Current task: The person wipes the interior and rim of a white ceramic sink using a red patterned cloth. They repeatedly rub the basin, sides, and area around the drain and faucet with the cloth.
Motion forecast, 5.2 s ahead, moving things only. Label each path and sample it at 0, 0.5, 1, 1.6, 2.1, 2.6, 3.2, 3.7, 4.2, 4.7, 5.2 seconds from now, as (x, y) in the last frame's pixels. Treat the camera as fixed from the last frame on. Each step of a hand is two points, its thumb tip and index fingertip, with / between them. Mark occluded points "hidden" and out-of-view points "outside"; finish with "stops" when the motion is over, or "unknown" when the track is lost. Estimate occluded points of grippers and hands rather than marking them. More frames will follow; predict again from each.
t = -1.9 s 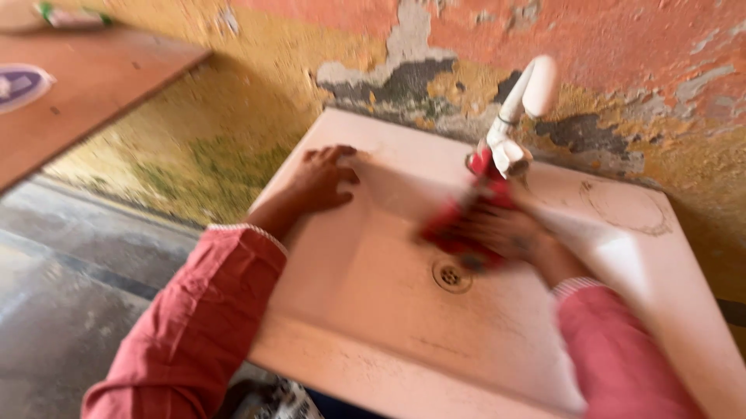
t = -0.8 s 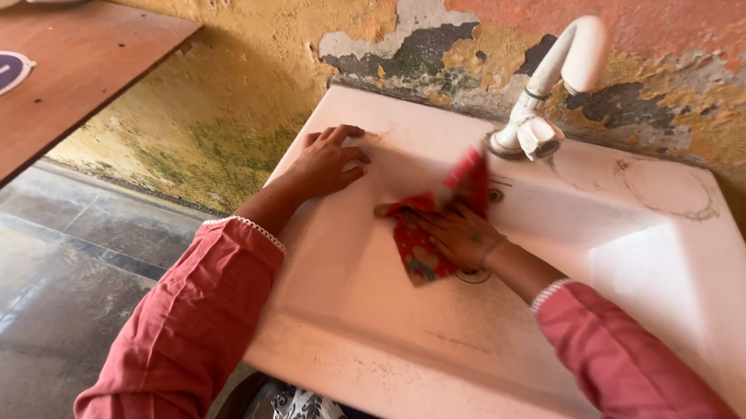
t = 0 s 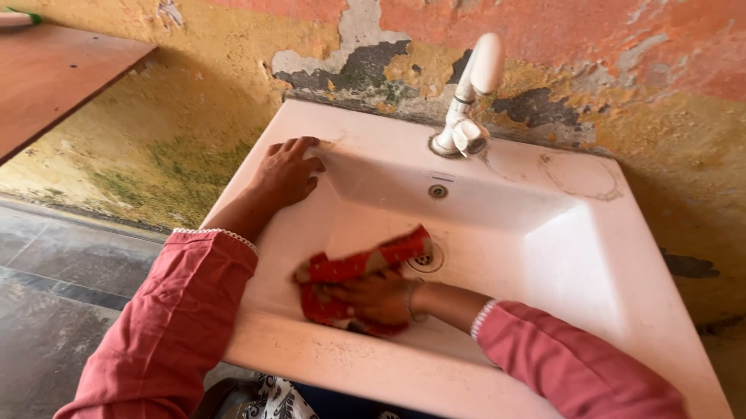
red patterned cloth: (356, 282) (342, 272) (406, 266) (443, 304) (528, 299) (562, 300) (412, 296) (493, 313) (498, 303) (470, 269) (341, 275)
left hand: (315, 183)/(323, 171) (315, 184)/(323, 174) (316, 184)/(324, 173) (475, 316)/(493, 280) (554, 291)/(543, 243) (591, 290)/(590, 247) (420, 328)/(443, 311) (516, 352)/(541, 320) (525, 317)/(536, 274) (501, 279)/(508, 249) (372, 268)/(354, 260)
right hand: (350, 312)/(326, 290) (341, 300)/(322, 267) (397, 286)/(386, 250) (548, 227)/(548, 193) (568, 180)/(554, 165) (595, 183)/(580, 188) (551, 230)/(566, 184) (555, 222)/(569, 184) (548, 227)/(569, 186) (548, 230)/(571, 187) (541, 234)/(564, 186)

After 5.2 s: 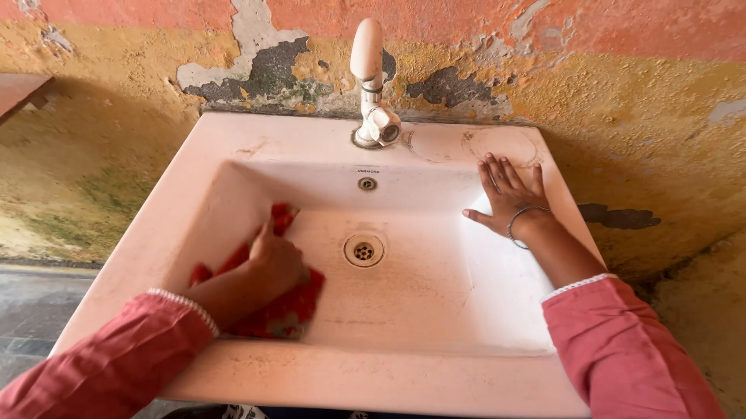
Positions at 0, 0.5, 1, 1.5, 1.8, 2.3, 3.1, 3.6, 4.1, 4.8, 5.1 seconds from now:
red patterned cloth: (266, 286) (335, 236) (407, 268) (444, 283) (413, 234) (330, 239) (354, 237) (413, 273) (390, 237) (436, 289) (402, 243)
left hand: (302, 273)/(285, 268) (313, 186)/(315, 192) (414, 294)/(430, 264) (447, 289)/(458, 252) (422, 255)/(430, 223) (345, 252)/(357, 236) (307, 208)/(313, 195) (436, 285)/(436, 264) (430, 252)/(416, 214) (470, 314)/(470, 288) (438, 254)/(436, 234)

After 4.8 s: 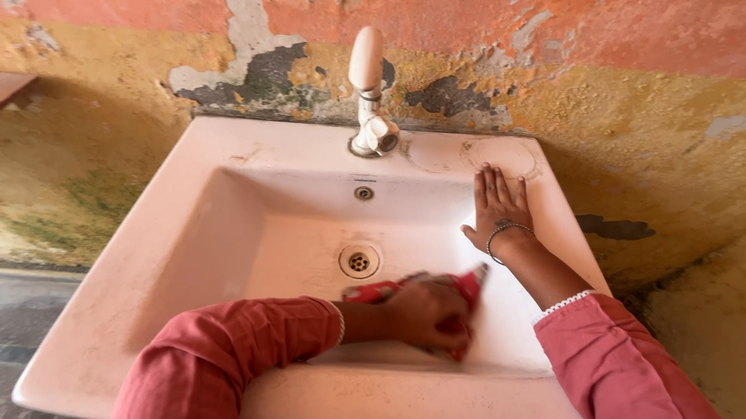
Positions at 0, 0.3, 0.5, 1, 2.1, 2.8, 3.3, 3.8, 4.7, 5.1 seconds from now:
red patterned cloth: (429, 305) (394, 256) (404, 282) (398, 284) (406, 250) (288, 263) (309, 199) (365, 194) (333, 189) (256, 142)
left hand: (463, 332)/(463, 305) (431, 269)/(429, 247) (440, 305)/(441, 281) (429, 291)/(424, 262) (447, 278)/(451, 241) (322, 293)/(341, 262) (334, 222)/(358, 207) (380, 216)/(415, 209) (343, 212)/(372, 197) (292, 125)/(276, 111)
right hand: (463, 226)/(480, 170) (462, 228)/(480, 173) (464, 226)/(481, 171) (462, 227)/(478, 171) (464, 213)/(482, 171) (464, 216)/(479, 174) (492, 183)/(501, 152) (502, 186)/(505, 162) (497, 186)/(506, 163) (495, 186)/(505, 163)

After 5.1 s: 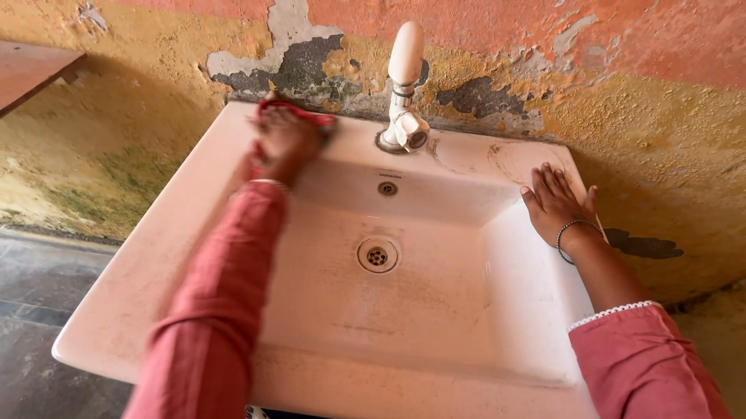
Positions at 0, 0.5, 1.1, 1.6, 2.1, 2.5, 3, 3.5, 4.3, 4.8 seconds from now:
red patterned cloth: (287, 130) (232, 130) (273, 137) (308, 136) (224, 148) (126, 319) (204, 204) (229, 161) (231, 159) (334, 157)
left hand: (323, 116)/(308, 101) (245, 118)/(213, 98) (301, 132)/(267, 112) (336, 130)/(300, 111) (226, 122)/(197, 110) (139, 318)/(159, 267) (217, 207)/(214, 165) (253, 157)/(243, 125) (248, 152)/(241, 124) (347, 142)/(348, 127)
right hand: (524, 190)/(536, 167) (521, 194)/(536, 167) (520, 199)/(535, 170) (521, 197)/(535, 168) (523, 198)/(539, 165) (519, 202)/(533, 169) (521, 205)/(537, 169) stops

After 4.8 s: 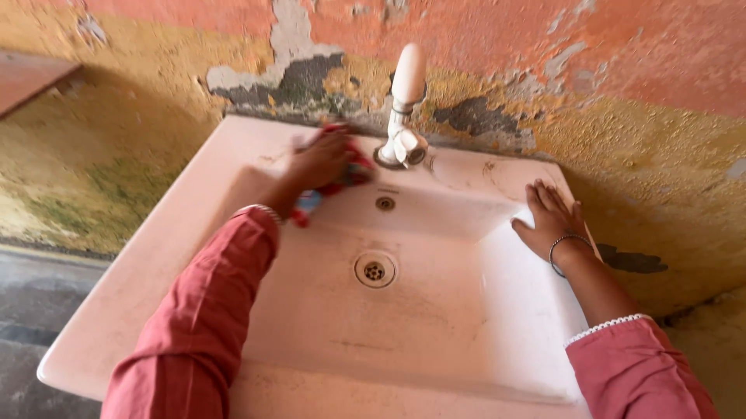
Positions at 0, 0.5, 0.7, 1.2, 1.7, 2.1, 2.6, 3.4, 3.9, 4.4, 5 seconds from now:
red patterned cloth: (333, 168) (351, 165) (345, 169) (323, 158) (315, 157) (230, 159) (138, 303) (235, 164) (368, 172) (342, 197) (311, 182)
left hand: (347, 154)/(348, 139) (347, 158)/(318, 128) (377, 185)/(353, 154) (360, 158)/(324, 127) (328, 146)/(325, 124) (237, 139)/(221, 120) (139, 306)/(167, 278) (245, 162)/(244, 137) (379, 167)/(377, 145) (311, 166)/(312, 137) (268, 197)/(262, 159)
right hand: (514, 221)/(532, 182) (511, 223)/(529, 183) (518, 221)/(536, 183) (511, 220)/(530, 181) (514, 221)/(534, 182) (516, 219)/(535, 182) (511, 216)/(528, 179) (514, 222)/(531, 184) (515, 224)/(534, 185) (445, 225)/(434, 207) (311, 184)/(303, 151)

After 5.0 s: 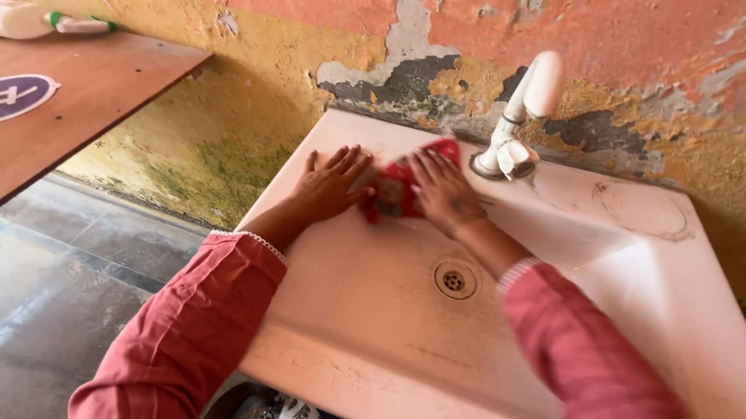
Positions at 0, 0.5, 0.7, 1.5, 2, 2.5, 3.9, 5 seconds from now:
red patterned cloth: (410, 182) (644, 215) (603, 194) (639, 204) (570, 197) (674, 360) (593, 195) (639, 232)
left hand: (369, 191)/(367, 152) (371, 203)/(369, 154) (363, 210)/(366, 152) stops
right hand: (413, 184)/(411, 150) (658, 221)/(670, 208) (575, 185)/(588, 183) (592, 196)/(603, 193) (557, 189)/(565, 190) (664, 377)/(705, 335) (583, 192)/(588, 174) (625, 225)/(644, 200)

